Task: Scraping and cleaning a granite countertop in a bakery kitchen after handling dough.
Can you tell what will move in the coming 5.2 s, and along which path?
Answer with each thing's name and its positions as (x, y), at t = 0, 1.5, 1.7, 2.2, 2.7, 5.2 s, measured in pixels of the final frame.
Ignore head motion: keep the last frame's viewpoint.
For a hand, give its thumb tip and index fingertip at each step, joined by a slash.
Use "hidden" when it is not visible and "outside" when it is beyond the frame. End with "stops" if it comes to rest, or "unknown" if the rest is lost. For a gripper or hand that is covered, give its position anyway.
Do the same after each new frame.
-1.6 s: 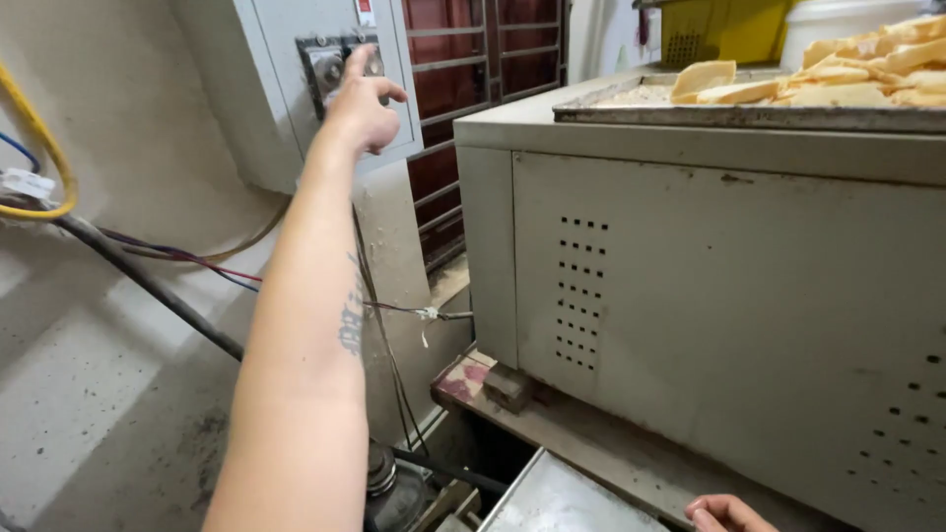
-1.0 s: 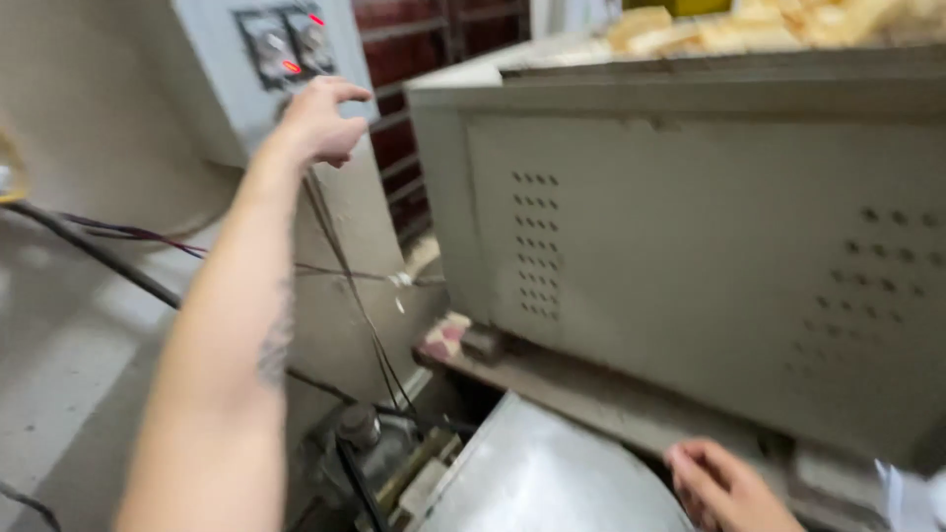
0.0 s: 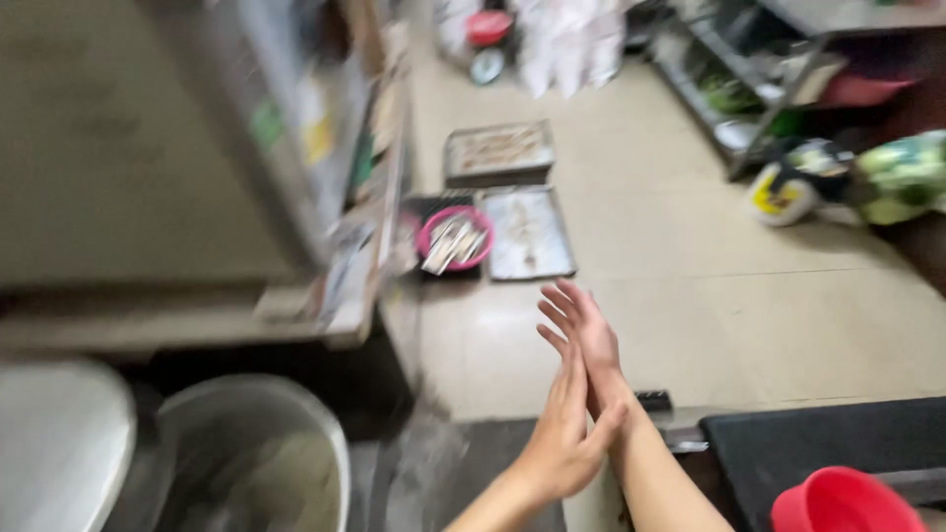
left hand: (619, 402)/(584, 336) (573, 6)/(577, 15) outside/(584, 5) outside outside outside
right hand: (582, 290)/(557, 281) (802, 18)/(796, 29) outside outside outside outside

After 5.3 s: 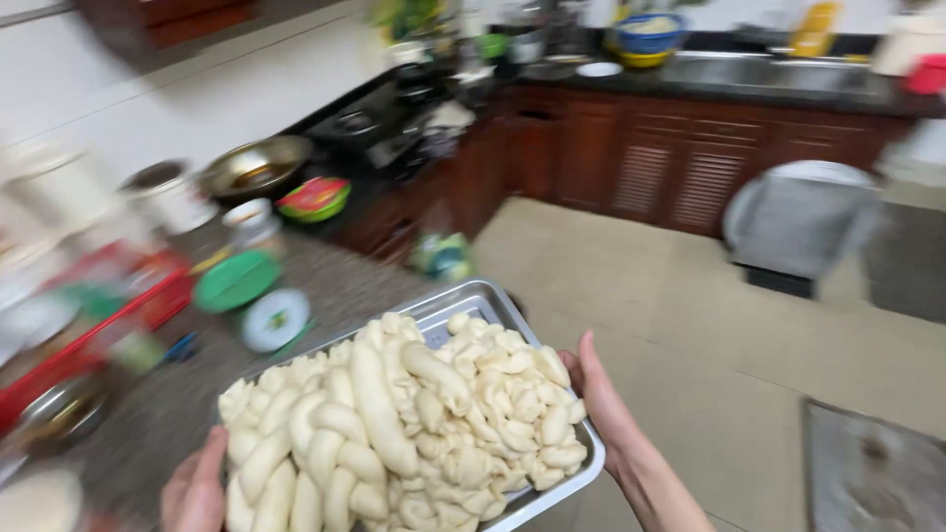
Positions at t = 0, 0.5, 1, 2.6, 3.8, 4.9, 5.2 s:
stainless steel tray: (414, 433) (701, 273) (815, 161) outside outside outside outside
long folded dough roll: (436, 377) (737, 254) (863, 151) outside outside outside outside
large clump of dough scraps: (503, 414) (776, 303) (866, 184) outside outside outside outside
braided dough bunch: (310, 455) (630, 238) (773, 131) outside outside outside outside
ruffled dough pieces: hidden hidden (702, 198) outside outside hidden hidden
twisted dough roll with scraps: (381, 405) (685, 243) (821, 144) outside outside outside outside
left hand: (217, 439)/(228, 452) (581, 216)/(575, 233) (745, 113)/(732, 133) outside outside outside outside
right hand: (589, 335)/(551, 384) (903, 266)/(824, 285) outside/(897, 181) outside outside outside outside

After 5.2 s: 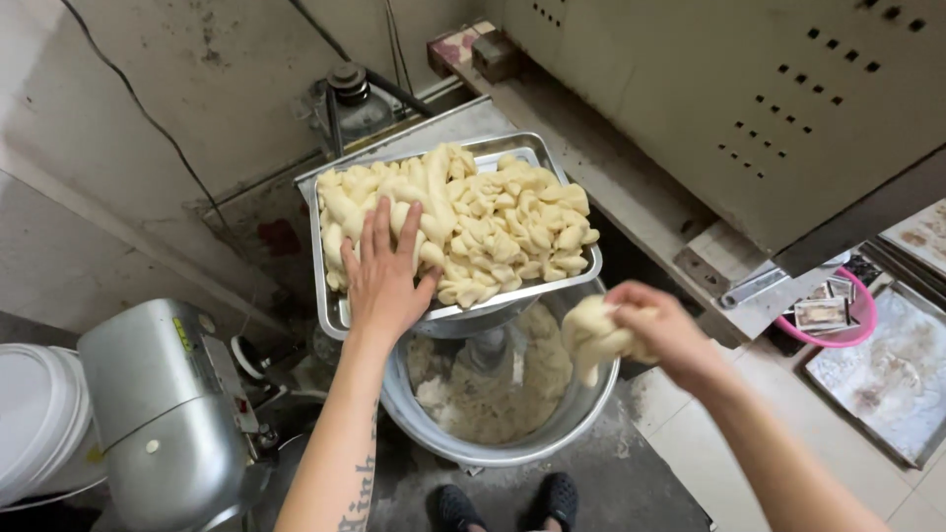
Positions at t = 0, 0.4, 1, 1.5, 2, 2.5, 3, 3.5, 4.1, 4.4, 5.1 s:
large clump of dough scraps: (517, 226) (517, 226) (534, 223) (534, 201) (512, 189) (527, 157) (552, 87) (586, 68) (585, 295) (549, 355) hidden
left hand: (440, 273)/(417, 204) (477, 281)/(450, 215) (521, 276)/(520, 203) (510, 254)/(497, 192) (479, 184)/(474, 163) (484, 143)/(496, 104) (504, 239)/(481, 206) (480, 251)/(471, 211) (523, 336)/(528, 311) (488, 360)/(508, 351) (451, 347)/(422, 325)
right hand: (607, 314)/(597, 302) (553, 284)/(581, 224) (555, 251)/(551, 214) (552, 203)/(546, 181) (537, 201)/(552, 167) (501, 190)/(554, 137) (557, 81)/(590, 51) (611, 105)/(629, 63) (605, 298)/(599, 243) (567, 354)/(561, 312) (603, 300)/(613, 291)

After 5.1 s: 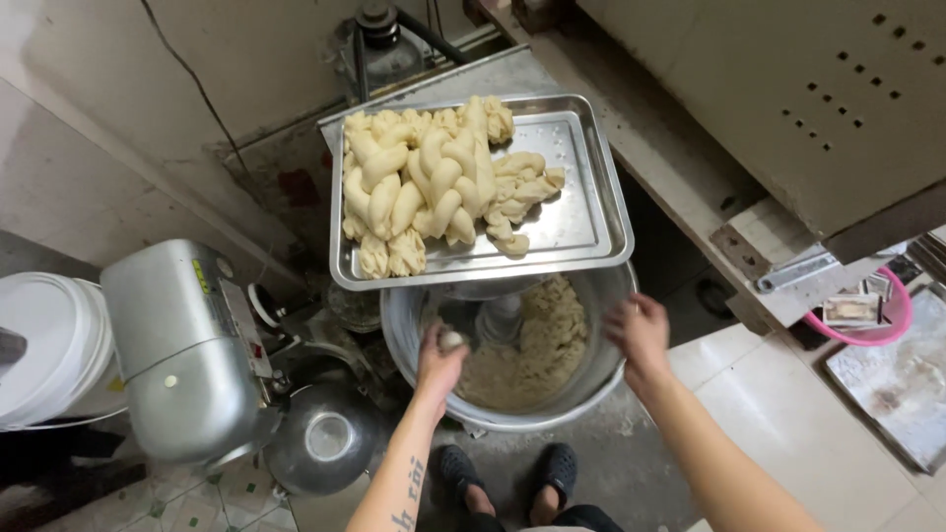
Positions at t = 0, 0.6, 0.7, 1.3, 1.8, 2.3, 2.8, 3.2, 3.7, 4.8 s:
stainless steel tray: (477, 191) (477, 191) (477, 191) (477, 191) (477, 191) (459, 240) (521, 380) outside outside outside
small clump of dough scraps: (520, 189) (494, 225) (502, 232) (597, 205) (543, 362) hidden hidden hidden hidden hidden
braided dough bunch: (414, 182) (414, 182) (414, 182) (388, 222) (384, 209) (381, 228) (427, 264) (503, 282) (486, 287) hidden
ruffled dough pieces: (392, 254) (392, 254) (392, 254) (392, 254) (392, 254) (346, 298) (349, 346) (451, 429) (500, 439) (520, 400)
twisted dough roll with scraps: (479, 152) (479, 152) (479, 152) (479, 152) (479, 152) (471, 211) (527, 311) (622, 452) (630, 508) (623, 517)
ruffled dough strip piece: hidden hidden hidden hidden hidden hidden hidden (642, 272) (658, 360) (658, 357)
ruffled dough strip piece: hidden hidden hidden hidden hidden hidden hidden (577, 262) (570, 319) (574, 319)
left hand: (466, 347)/(437, 322) (492, 266)/(466, 181) (479, 262)/(467, 179) (455, 236)/(439, 185) (455, 233)/(445, 176) (467, 247)/(433, 176) (465, 295)/(445, 222) (481, 262)/(481, 221) (457, 263)/(470, 236) (544, 415)/(521, 364)
right hand: (625, 306)/(636, 296) (474, 276)/(475, 180) (482, 257)/(487, 188) (600, 218)/(604, 175) (544, 364)/(556, 333) (585, 235)/(584, 254) (650, 330)/(627, 352) (764, 466)/(733, 488) outside outside

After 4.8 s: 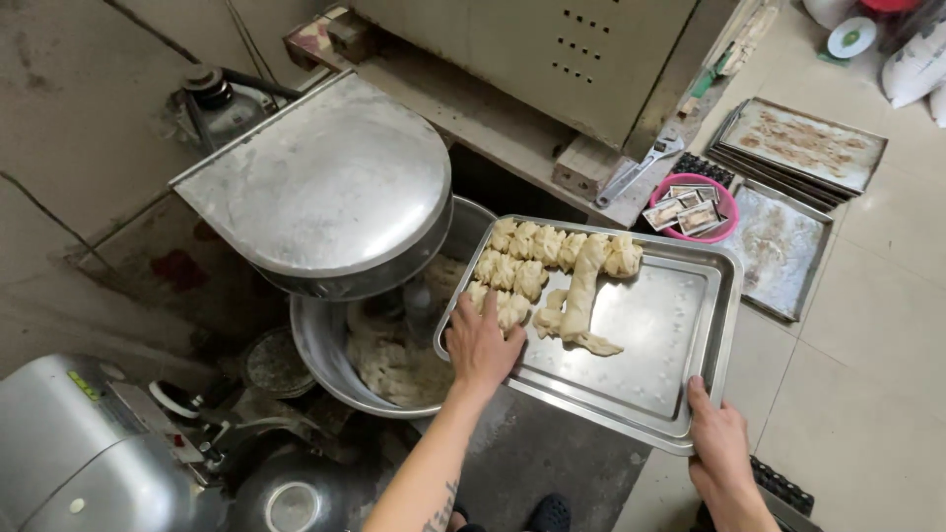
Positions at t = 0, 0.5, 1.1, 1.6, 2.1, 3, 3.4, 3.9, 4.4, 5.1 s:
stainless steel tray: (596, 325) (625, 355) (614, 348) (593, 364) (605, 372) (543, 377) (600, 369) (575, 380) (548, 389) (601, 378)
ruffled dough pieces: (495, 307) (440, 292) hidden hidden hidden hidden hidden hidden hidden hidden
short ruffled dough strip: (510, 273) (544, 306) (532, 302) (503, 303) (422, 318) hidden hidden hidden hidden hidden
twisted dough roll with scraps: (581, 299) (607, 324) (599, 319) (579, 334) (591, 338) (536, 330) (436, 321) hidden hidden hidden
ruffled dough strip piece: (603, 254) (632, 286) (623, 280) (601, 290) (613, 299) (550, 298) (599, 296) (571, 303) (553, 310) (420, 313)
ruffled dough strip piece: (528, 241) (557, 274) (545, 267) (524, 280) (540, 292) (477, 296) (527, 289) (499, 302) (458, 309) (523, 295)
left hand: (520, 327)/(490, 290) (443, 310)/(441, 281) (517, 318)/(507, 277) (505, 319)/(497, 283) (441, 328)/(415, 299) (539, 334)/(545, 310) (439, 289)/(428, 309) (481, 323)/(468, 291) (540, 326)/(567, 295) (418, 332)/(416, 282)
right hand: (697, 382)/(681, 396) (735, 408)/(722, 424) (730, 414)/(719, 430) (719, 424)/(703, 440) (719, 420)/(712, 442) (653, 410)/(640, 428) (702, 410)/(692, 425) (684, 417)/(673, 434) (673, 421)/(657, 442) (712, 411)/(703, 428)

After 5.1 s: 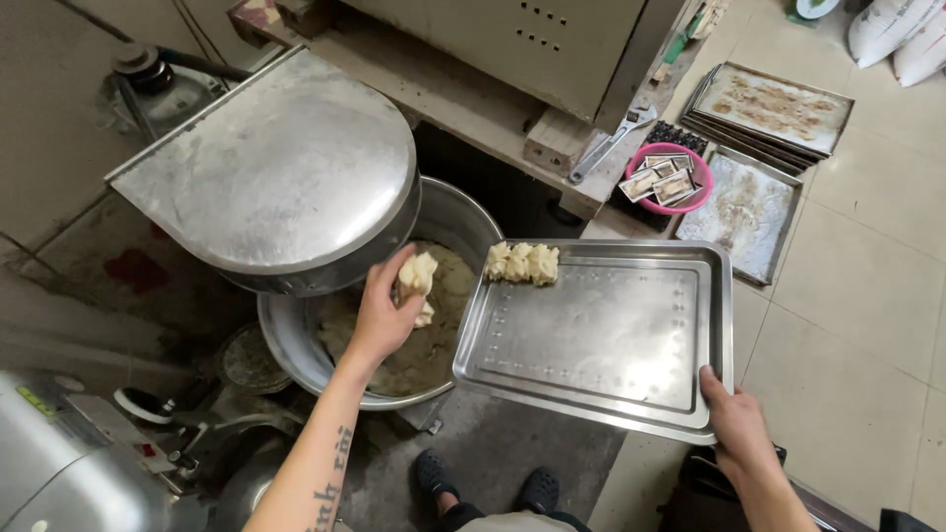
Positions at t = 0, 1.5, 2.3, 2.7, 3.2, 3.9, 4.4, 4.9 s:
stainless steel tray: (597, 335) (660, 350) (903, 420) outside outside outside outside outside
left hand: (417, 299)/(414, 250) (424, 349)/(406, 324) (718, 332)/(718, 344) (908, 296)/(893, 317) outside outside outside outside
right hand: (708, 373)/(699, 390) (810, 424)/(789, 440) outside outside outside outside outside outside

